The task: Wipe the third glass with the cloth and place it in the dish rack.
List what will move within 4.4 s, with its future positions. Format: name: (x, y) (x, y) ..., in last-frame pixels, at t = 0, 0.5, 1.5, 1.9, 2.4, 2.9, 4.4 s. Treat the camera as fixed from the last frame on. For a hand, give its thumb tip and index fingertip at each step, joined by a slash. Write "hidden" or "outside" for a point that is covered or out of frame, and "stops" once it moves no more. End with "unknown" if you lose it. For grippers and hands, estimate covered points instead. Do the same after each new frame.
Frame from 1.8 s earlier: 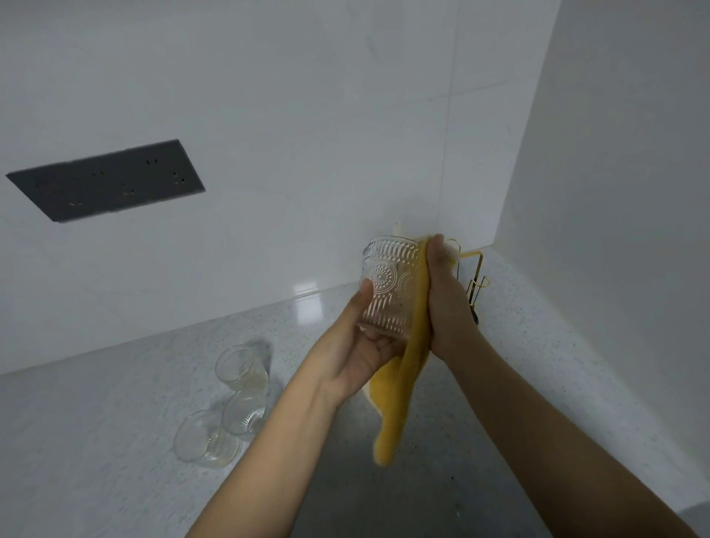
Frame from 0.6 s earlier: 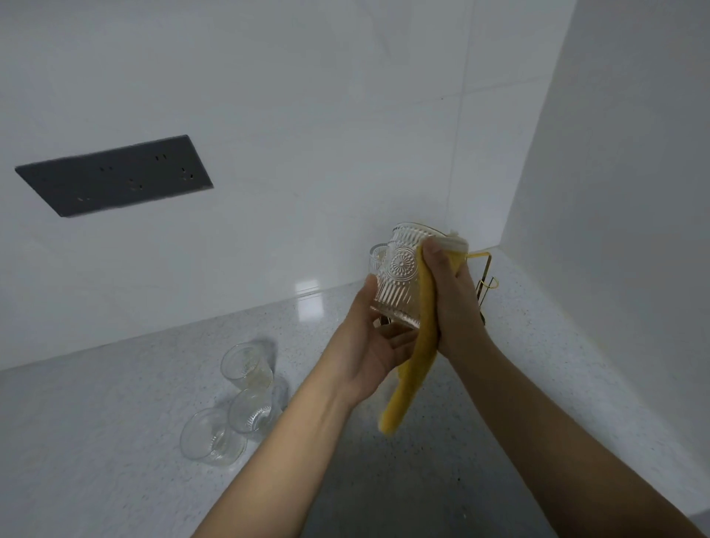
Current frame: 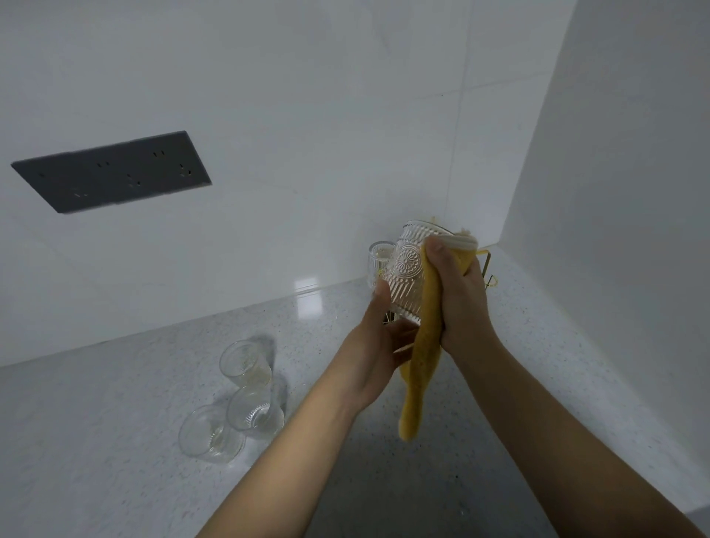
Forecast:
clear embossed drinking glass: (414, 272) (426, 254) (398, 271) (402, 260) (395, 269) (386, 294) (389, 334)
yellow cloth: (428, 327) (418, 320) (415, 325) (417, 310) (407, 315) (436, 305) (426, 350)
left hand: (395, 281)/(424, 290) (372, 315)/(396, 304) (390, 268)/(392, 274) (385, 271)/(418, 273) (386, 277)/(397, 273) (370, 298)/(371, 283) (378, 314)/(387, 321)
right hand: (420, 239)/(424, 242) (438, 223)/(452, 230) (409, 234)/(422, 239) (413, 227)/(423, 219) (417, 242)/(431, 234) (476, 222)/(427, 215) (388, 352)/(375, 341)

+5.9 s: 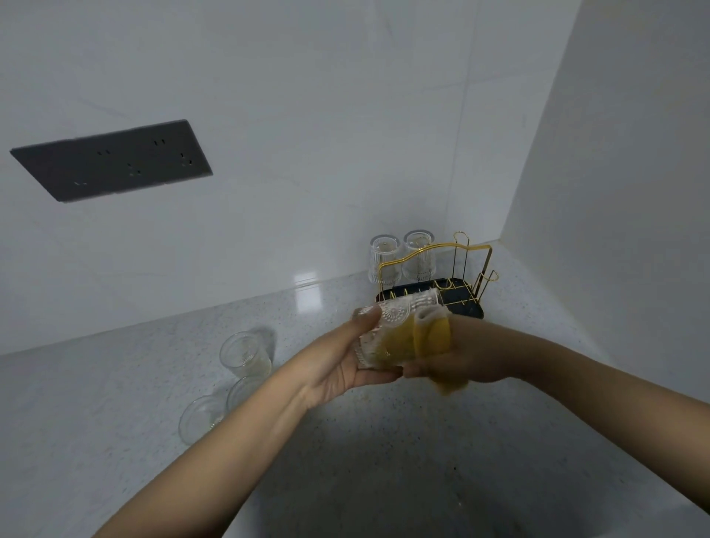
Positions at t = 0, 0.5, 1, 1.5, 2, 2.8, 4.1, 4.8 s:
clear embossed drinking glass: (396, 329) (391, 333) (392, 332) (372, 330) (374, 330) (379, 340) (378, 319) (388, 329)
yellow cloth: (426, 342) (416, 350) (428, 355) (408, 359) (411, 355) (408, 300) (417, 346) (426, 358)
left hand: (387, 313)/(398, 324) (380, 314)/(389, 325) (376, 314)/(391, 328) (355, 309)/(373, 324) (365, 308)/(377, 321) (377, 329)/(387, 331) (387, 344)/(373, 297) (383, 326)/(388, 323)
right hand: (398, 362)/(390, 347) (388, 376)/(379, 358) (390, 370)/(380, 357) (375, 370)/(365, 348) (374, 367)/(357, 352) (441, 392)/(409, 377) (389, 344)/(376, 325) (399, 366)/(399, 374)

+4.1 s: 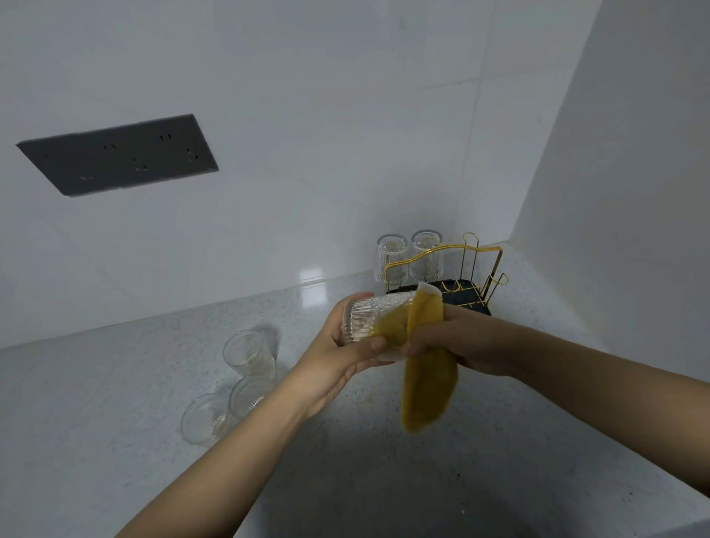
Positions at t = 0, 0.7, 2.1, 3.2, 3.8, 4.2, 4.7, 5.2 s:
clear embossed drinking glass: (384, 323) (394, 334) (398, 348) (387, 329) (401, 338) (379, 301) (361, 285) (362, 280)
yellow cloth: (424, 353) (432, 365) (425, 306) (430, 355) (438, 335) (413, 374) (394, 349) (398, 335)
left hand: (393, 350)/(379, 300) (389, 332)/(394, 327) (398, 338)/(413, 339) (389, 323)/(388, 304) (402, 348)/(396, 318) (409, 287)/(390, 268) (398, 278)/(348, 268) (386, 267)/(339, 269)
right hand: (395, 350)/(382, 331) (405, 372)/(404, 381) (454, 415)/(425, 388) (396, 356)/(387, 332) (404, 314)/(407, 315) (417, 272)/(400, 265) (404, 287)/(393, 295) (417, 285)/(391, 289)

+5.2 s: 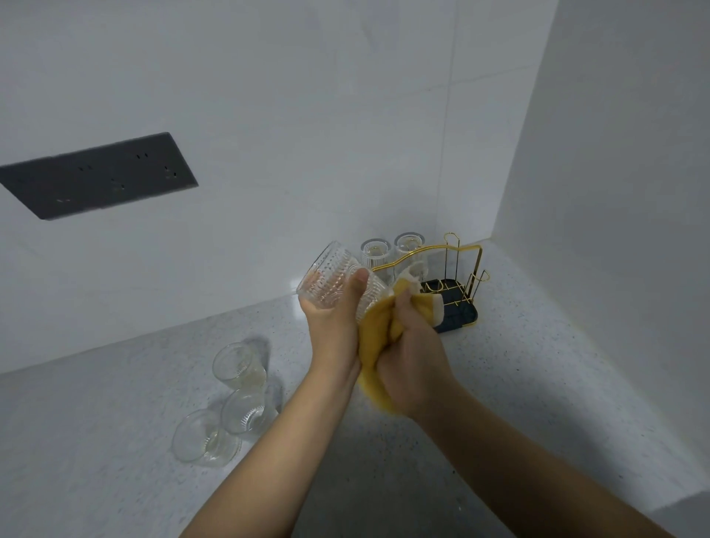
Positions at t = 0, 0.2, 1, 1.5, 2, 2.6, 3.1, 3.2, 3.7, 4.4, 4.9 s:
clear embossed drinking glass: (344, 285) (348, 290) (382, 349) (388, 316) (392, 312) (400, 298) (408, 295) (412, 298) (433, 282) (451, 208) (446, 230)
yellow cloth: (382, 337) (386, 335) (418, 342) (416, 329) (428, 324) (428, 316) (443, 306) (446, 318) (478, 289) (506, 271) (490, 271)
left hand: (366, 271)/(321, 276) (375, 278)/(346, 275) (397, 314)/(409, 332) (386, 317)/(394, 303) (387, 313)/(410, 314) (381, 294)/(422, 309) (388, 286)/(427, 309) (423, 303)/(396, 288) (426, 271)/(435, 283) (463, 199)/(437, 183) (468, 235)/(451, 208)
right hand: (396, 287)/(373, 292) (407, 271)/(381, 279) (410, 263)/(408, 295) (422, 242)/(419, 288) (419, 233)/(416, 270) (436, 224)/(433, 259) (448, 221)/(445, 254) (455, 219)/(443, 236) (501, 225)/(495, 248) (536, 211)/(520, 230) (505, 224)/(490, 244)

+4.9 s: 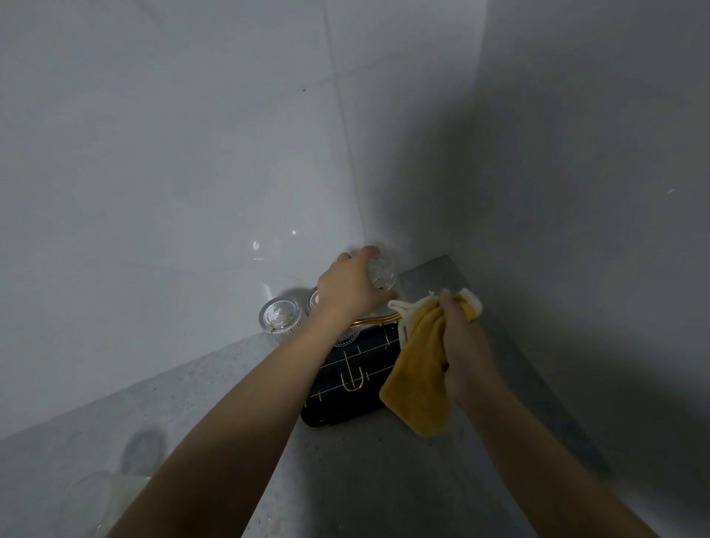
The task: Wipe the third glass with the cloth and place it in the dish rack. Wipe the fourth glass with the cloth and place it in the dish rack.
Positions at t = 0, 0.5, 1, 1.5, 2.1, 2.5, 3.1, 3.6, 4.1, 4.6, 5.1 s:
clear embossed drinking glass: (375, 277) (383, 288) (383, 292) (382, 299) stops
yellow cloth: (424, 364) (426, 360) (425, 362) (402, 396) outside outside outside outside outside outside outside
clear embossed drinking glass: outside outside outside outside outside outside outside outside outside (229, 531) (225, 515)
left hand: (400, 292)/(378, 248) (400, 298)/(379, 260) (400, 301)/(377, 261) (389, 345)/(396, 370) (96, 531)/(121, 536) outside outside outside outside outside outside
right hand: (444, 288)/(425, 317) (443, 291)/(427, 320) (443, 295)/(427, 322) (418, 309)/(397, 326) outside/(119, 530) outside outside outside outside/(191, 533) outside/(152, 513) (174, 532)/(163, 534)

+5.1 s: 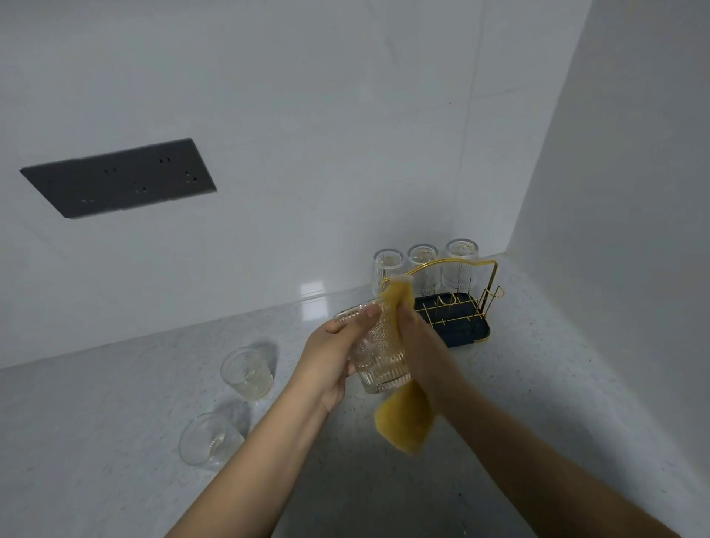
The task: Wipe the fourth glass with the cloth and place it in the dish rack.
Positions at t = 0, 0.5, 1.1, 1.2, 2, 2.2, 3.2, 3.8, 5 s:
yellow cloth: (402, 366) (400, 357) (409, 340) (400, 343) (416, 311) (421, 332) (415, 333) (411, 331) (384, 372)
clear embossed drinking glass: (375, 346) (368, 324) (389, 296) (385, 293) (391, 291) (394, 290) (395, 292) (384, 300) (351, 291)
left hand: (380, 315)/(385, 318) (389, 305)/(378, 301) (399, 314)/(367, 289) (400, 320)/(367, 282) (380, 303)/(394, 307) (371, 293)/(399, 302) (378, 301)/(396, 312) (407, 309)/(382, 301) (378, 291)/(363, 283)
right hand: (395, 296)/(372, 313) (396, 295)/(389, 279) (425, 271)/(416, 263) (424, 271)/(426, 261) (397, 264)/(424, 242) (405, 258)/(423, 246) (407, 266)/(428, 253) (389, 275)/(426, 250) (392, 298)/(372, 297)

